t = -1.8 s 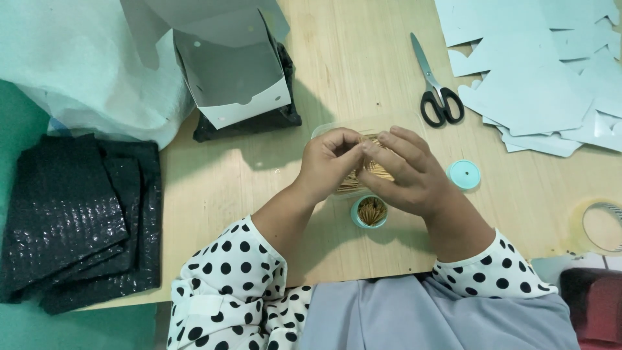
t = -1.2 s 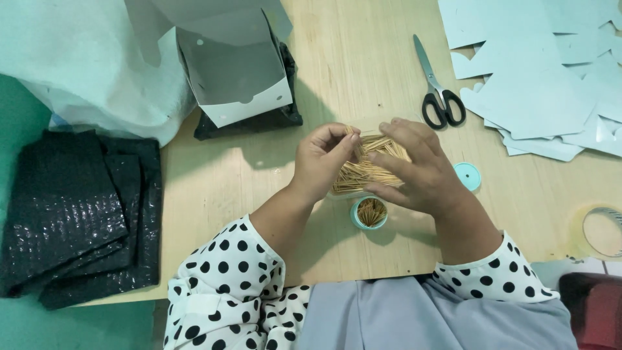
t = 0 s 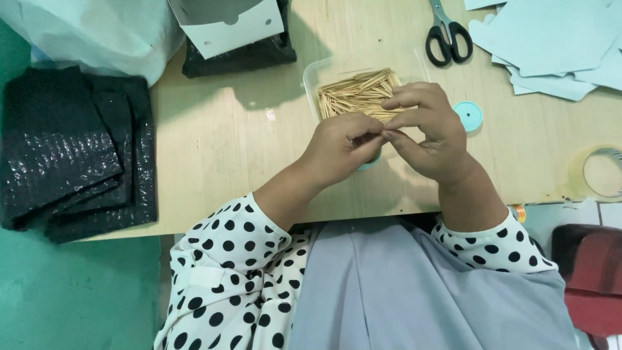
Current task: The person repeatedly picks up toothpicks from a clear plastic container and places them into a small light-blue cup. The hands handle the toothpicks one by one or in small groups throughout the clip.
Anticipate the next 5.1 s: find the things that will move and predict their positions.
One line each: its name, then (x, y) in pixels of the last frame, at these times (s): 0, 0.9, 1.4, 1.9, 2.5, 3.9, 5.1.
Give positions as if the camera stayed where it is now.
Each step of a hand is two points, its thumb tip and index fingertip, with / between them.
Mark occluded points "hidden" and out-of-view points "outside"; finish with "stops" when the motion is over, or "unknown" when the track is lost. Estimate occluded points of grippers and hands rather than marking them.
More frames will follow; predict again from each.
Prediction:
small bunch of wooden toothpicks: (376, 137) (364, 145) hidden hidden hidden hidden hidden
small bunch of wooden toothpicks: hidden hidden hidden hidden hidden (368, 74) (359, 59)
left hand: (384, 137)/(388, 131) (355, 154)/(363, 148) (336, 149)/(355, 142) (342, 151)/(353, 144) (346, 108)/(350, 106) (346, 89)/(351, 85) (358, 53)/(362, 49)
right hand: (382, 131)/(386, 127) (361, 151)/(367, 148) (372, 142)/(368, 139) (374, 136)/(362, 142) (384, 95)/(381, 98) (367, 98)/(382, 97) (363, 87)/(371, 32)

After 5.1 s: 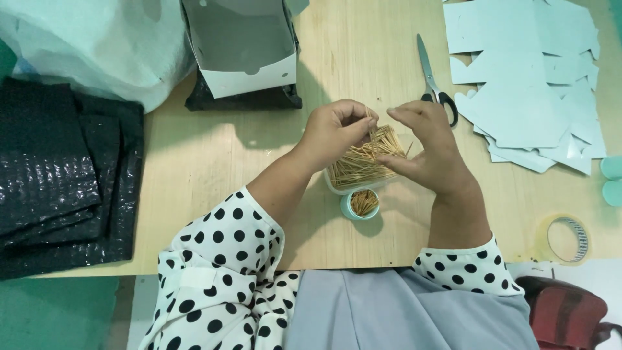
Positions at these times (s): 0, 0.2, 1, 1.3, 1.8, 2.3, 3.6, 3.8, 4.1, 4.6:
small bunch of wooden toothpicks: (372, 127) (374, 138) (381, 154) (383, 151) (380, 145) (378, 138) (381, 212) (376, 216) (368, 214) hidden
left hand: (373, 123)/(376, 119) (377, 134)/(379, 132) (384, 150)/(390, 139) (386, 150)/(389, 144) (388, 142)/(387, 134) (384, 131)/(382, 126) (371, 214)/(385, 206) (359, 214)/(377, 207) (355, 213)/(367, 204) (361, 237)/(368, 207)
right hand: (375, 154)/(390, 111) (367, 173)/(382, 111) (367, 182)/(378, 128) (364, 177)/(380, 128) (364, 178)/(387, 126) (373, 158)/(388, 147) (385, 210)/(389, 207) (380, 211)/(381, 208) (370, 209)/(375, 206) (373, 240)/(377, 201)

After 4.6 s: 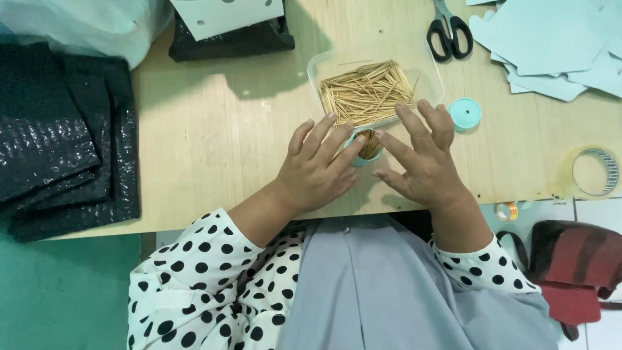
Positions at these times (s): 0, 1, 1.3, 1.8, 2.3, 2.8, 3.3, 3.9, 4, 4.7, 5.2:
small bunch of wooden toothpicks: hidden hidden hidden hidden hidden hidden (383, 62) (387, 50) (387, 49) (394, 62) (383, 56)
left hand: (361, 173)/(366, 139) (357, 167)/(359, 133) (347, 160)/(348, 121) (347, 85)/(344, 93) (348, 96)/(342, 99) (346, 76)/(349, 70) (354, 33)/outside (373, 56)/(379, 42) (371, 56)/(377, 37) (390, 62)/(399, 47) (382, 56)/(386, 48)
right hand: (372, 173)/(375, 132) (366, 162)/(385, 134) (364, 161)/(384, 134) (374, 82)/(375, 77) (366, 102)/(376, 94) (377, 84)/(390, 83) (397, 62)/(398, 60) (401, 55)/(395, 59) (402, 55)/(396, 57) (388, 64)/(386, 69) (373, 74)/(380, 72)

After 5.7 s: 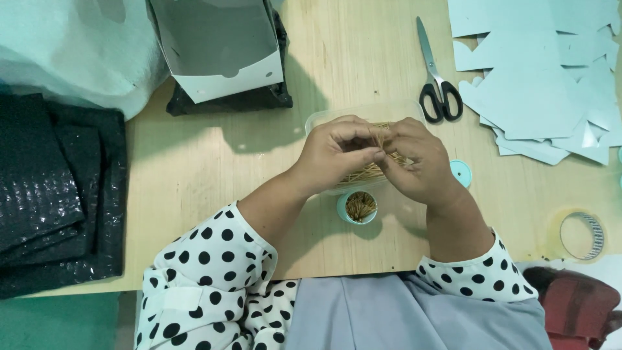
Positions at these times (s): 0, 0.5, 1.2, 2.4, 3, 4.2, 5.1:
small bunch of wooden toothpicks: (380, 145) (374, 133) (378, 148) (378, 158) (378, 150) (364, 205) hidden
left hand: (385, 153)/(386, 134) (376, 135)/(379, 132) (379, 148)/(384, 139) (383, 160)/(385, 157) (377, 155)/(384, 149) (370, 203)/(375, 197) (341, 221)/(351, 209)
right hand: (369, 150)/(379, 159) (371, 166)/(398, 117) (359, 179)/(377, 130) (388, 152)/(389, 152) (405, 146)/(408, 147) (369, 206)/(372, 197) (372, 222)/(370, 199)

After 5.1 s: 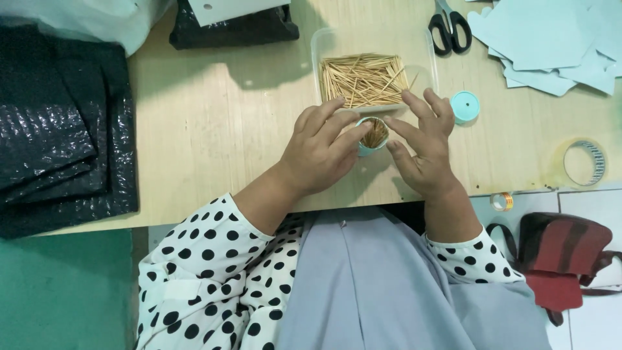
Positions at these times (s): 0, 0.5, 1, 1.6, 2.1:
left hand: (357, 143)/(368, 126) (374, 165)/(380, 124) (367, 151)/(374, 118) (364, 99)/(385, 79) (358, 86)/(347, 87)
right hand: (388, 140)/(385, 119) (369, 168)/(378, 121) (364, 181)/(369, 135) (395, 101)/(393, 86) (375, 95)/(384, 83)

